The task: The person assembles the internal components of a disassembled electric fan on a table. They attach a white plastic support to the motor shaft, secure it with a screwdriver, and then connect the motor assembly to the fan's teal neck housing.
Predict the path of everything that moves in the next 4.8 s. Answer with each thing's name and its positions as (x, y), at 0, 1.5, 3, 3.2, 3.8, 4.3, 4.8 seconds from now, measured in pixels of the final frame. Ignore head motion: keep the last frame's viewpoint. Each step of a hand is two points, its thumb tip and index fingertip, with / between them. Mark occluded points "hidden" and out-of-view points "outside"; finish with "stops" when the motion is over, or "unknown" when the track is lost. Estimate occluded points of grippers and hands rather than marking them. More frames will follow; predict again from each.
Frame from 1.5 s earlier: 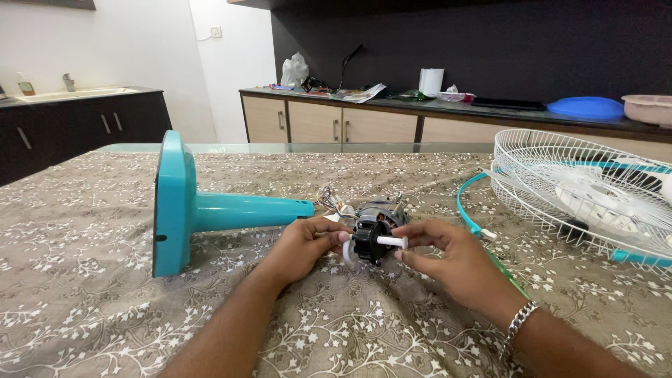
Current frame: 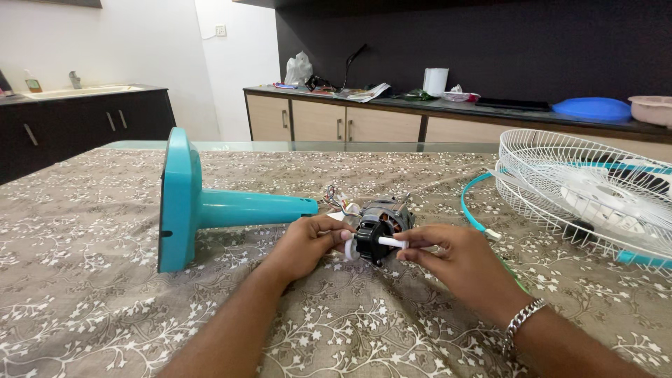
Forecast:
black and silver fan motor: (381, 229) (382, 230) (379, 234) (381, 236) (401, 237) (415, 253) (409, 249)
white plastic neck bracket: (336, 216) (336, 216) (336, 216) (336, 216) (342, 223) (351, 235) (345, 238)
bundle of coloured wires: (336, 198) (336, 198) (336, 198) (336, 198) (348, 194) (355, 200) (351, 206)
left hand: (348, 234)/(353, 233) (347, 235)/(353, 234) (297, 213)/(287, 218) (278, 205)/(244, 228) (245, 200)/(248, 207) (256, 217)/(264, 215) (250, 209)/(251, 214)
right hand: (402, 256)/(396, 237) (401, 260)/(395, 244) (360, 258)/(368, 200) (364, 260)/(371, 205) (393, 279)/(381, 213) (406, 298)/(386, 223) (401, 298)/(384, 235)

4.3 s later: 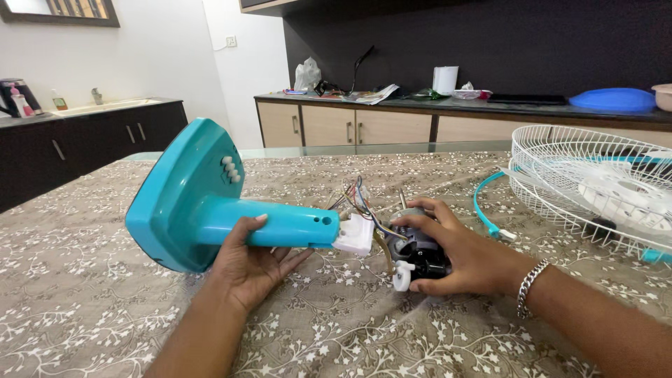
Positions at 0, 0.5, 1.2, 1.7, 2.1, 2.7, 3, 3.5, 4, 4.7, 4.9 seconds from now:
teal fan base with neck: (210, 213) (208, 214) (213, 215) (213, 208) (225, 197) (223, 199) (215, 205) (192, 207) (202, 197) stops
black and silver fan motor: (422, 250) (419, 247) (415, 250) (414, 249) (410, 252) (410, 250) (414, 246) (393, 244) (399, 257) stops
white plastic neck bracket: (355, 235) (349, 238) (349, 235) (351, 233) (354, 240) (353, 235) (351, 231) (351, 275) (341, 281) stops
bundle of coloured wires: (359, 200) (355, 206) (357, 209) (359, 202) (360, 202) (360, 200) (356, 202) (339, 226) (338, 216) (330, 220) (335, 221)
left hand: (263, 220)/(273, 218) (259, 212)/(261, 218) (271, 208)/(266, 216) (270, 208)/(271, 212) (288, 211)/(284, 212) (284, 210)/(284, 211) (270, 208)/(267, 212) (236, 209)/(248, 210) (244, 209)/(263, 203) stops
right hand: (415, 295)/(392, 221) (410, 296)/(391, 233) (403, 295)/(390, 229) (405, 295)/(394, 233) (408, 297)/(390, 237) (398, 296)/(390, 234) (397, 291)/(390, 231) (367, 264)/(387, 249) (324, 235)/(345, 193) (335, 228)/(333, 213) (326, 222)/(316, 218)

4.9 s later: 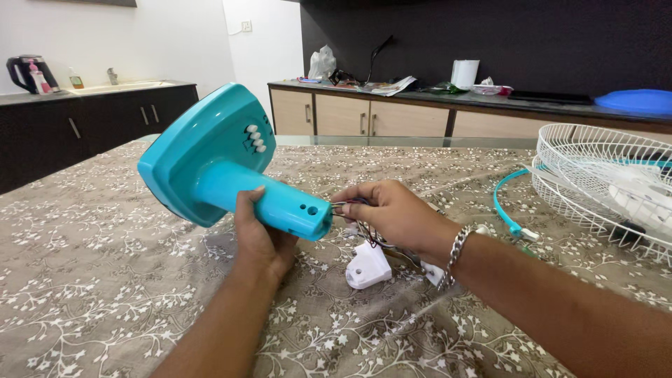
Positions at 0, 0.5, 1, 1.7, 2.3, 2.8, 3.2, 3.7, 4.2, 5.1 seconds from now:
teal fan base with neck: (220, 178) (222, 182) (226, 171) (226, 179) (228, 182) (235, 179) (243, 176) (245, 177) (236, 181) (238, 188)
black and silver fan motor: (425, 257) (425, 257) (425, 257) (425, 257) (425, 257) (425, 257) (425, 257) (425, 257) (438, 251) (437, 252)
white plastic neck bracket: (368, 267) (368, 267) (368, 267) (368, 267) (368, 267) (368, 267) (368, 267) (356, 259) (370, 231) (378, 223)
bundle of coloured wires: (351, 210) (342, 224) (347, 214) (353, 232) (354, 234) (345, 219) (356, 231) (360, 225) (377, 207) (385, 204)
left hand: (258, 190)/(281, 185) (262, 191)/(277, 190) (265, 188)/(284, 184) (259, 190)/(281, 185) (260, 189)/(280, 188) (267, 189)/(285, 191) (284, 192)/(289, 199) (282, 196)/(284, 200) (285, 192)/(287, 198) (298, 196)/(301, 200)
right hand: (343, 211)/(332, 206) (341, 255)/(345, 194) (346, 205)/(350, 216) (339, 211)/(332, 207) (338, 220)/(339, 215) (345, 222)/(352, 205) (367, 255)/(365, 214) (372, 252)/(373, 225) (394, 230)/(397, 211) (396, 227)/(408, 211)

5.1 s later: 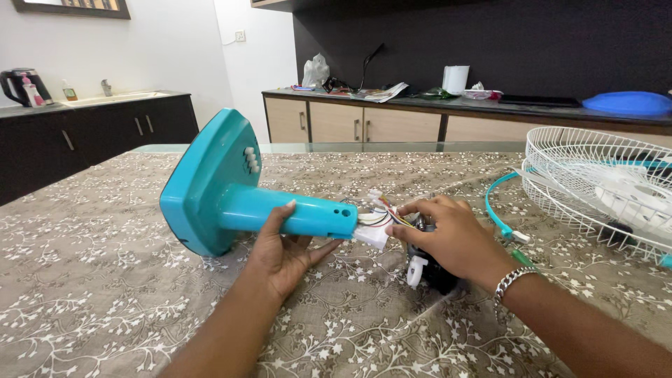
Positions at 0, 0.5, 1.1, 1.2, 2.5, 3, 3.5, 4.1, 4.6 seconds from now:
teal fan base with neck: (233, 201) (237, 201) (235, 202) (234, 202) (242, 200) (244, 202) (247, 199) (240, 210) (248, 209)
bundle of coloured wires: (379, 212) (380, 206) (369, 212) (369, 209) (371, 209) (368, 202) (372, 209) (371, 209) (389, 191)
left hand: (293, 206)/(296, 211) (338, 205)/(344, 210) (339, 213)/(347, 214) (338, 213)/(346, 214) (340, 210)/(346, 214) (346, 210)/(350, 216) (350, 212)/(355, 219) (358, 216)/(359, 221) (367, 220)/(364, 221)
right hand: (390, 235)/(402, 218) (388, 239)/(409, 205) (372, 229)/(366, 211) (374, 225)/(367, 209) (365, 214)/(365, 211) (378, 201)/(370, 198) (385, 208)/(376, 207) (387, 208)/(382, 206) (406, 165)/(417, 172)

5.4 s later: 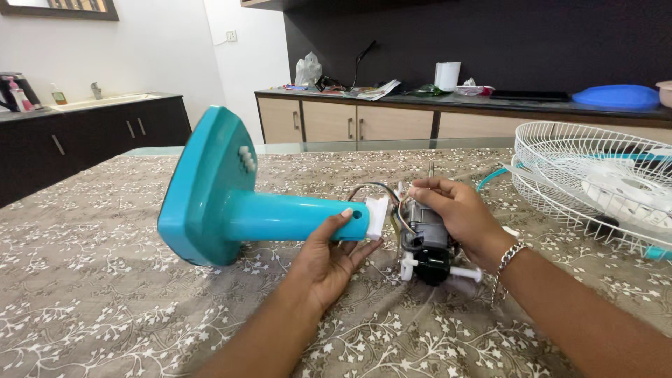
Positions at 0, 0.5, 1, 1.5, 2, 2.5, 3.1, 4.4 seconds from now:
right hand: (418, 193)/(410, 189) (430, 180)/(423, 180) (449, 174)/(440, 175) (469, 178)/(475, 184) (515, 238)/(508, 228) (511, 223)/(505, 221) (505, 229)/(513, 228) (388, 247)/(375, 240)

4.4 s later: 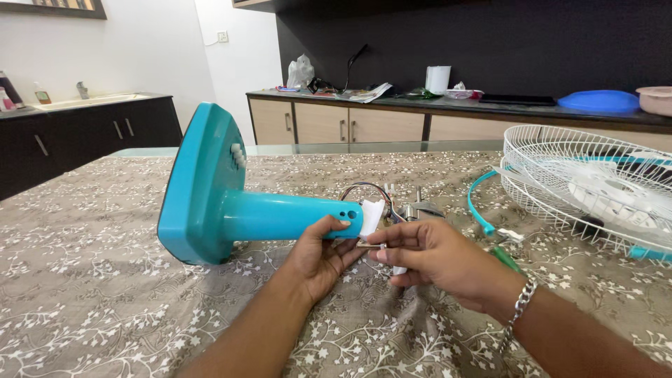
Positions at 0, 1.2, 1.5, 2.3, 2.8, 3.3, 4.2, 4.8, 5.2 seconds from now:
small metal bolt: (370, 246) (417, 149) (421, 168) (423, 171) (414, 167) (426, 188) (443, 180) (430, 172) (436, 175)
right hand: (380, 252)/(366, 244) (428, 147)/(420, 169) (427, 155)/(424, 183) (414, 175)/(421, 193) (420, 174)/(403, 170) (425, 179)/(430, 165) (425, 179)/(427, 183) (433, 178)/(416, 171) (438, 171)/(416, 170)

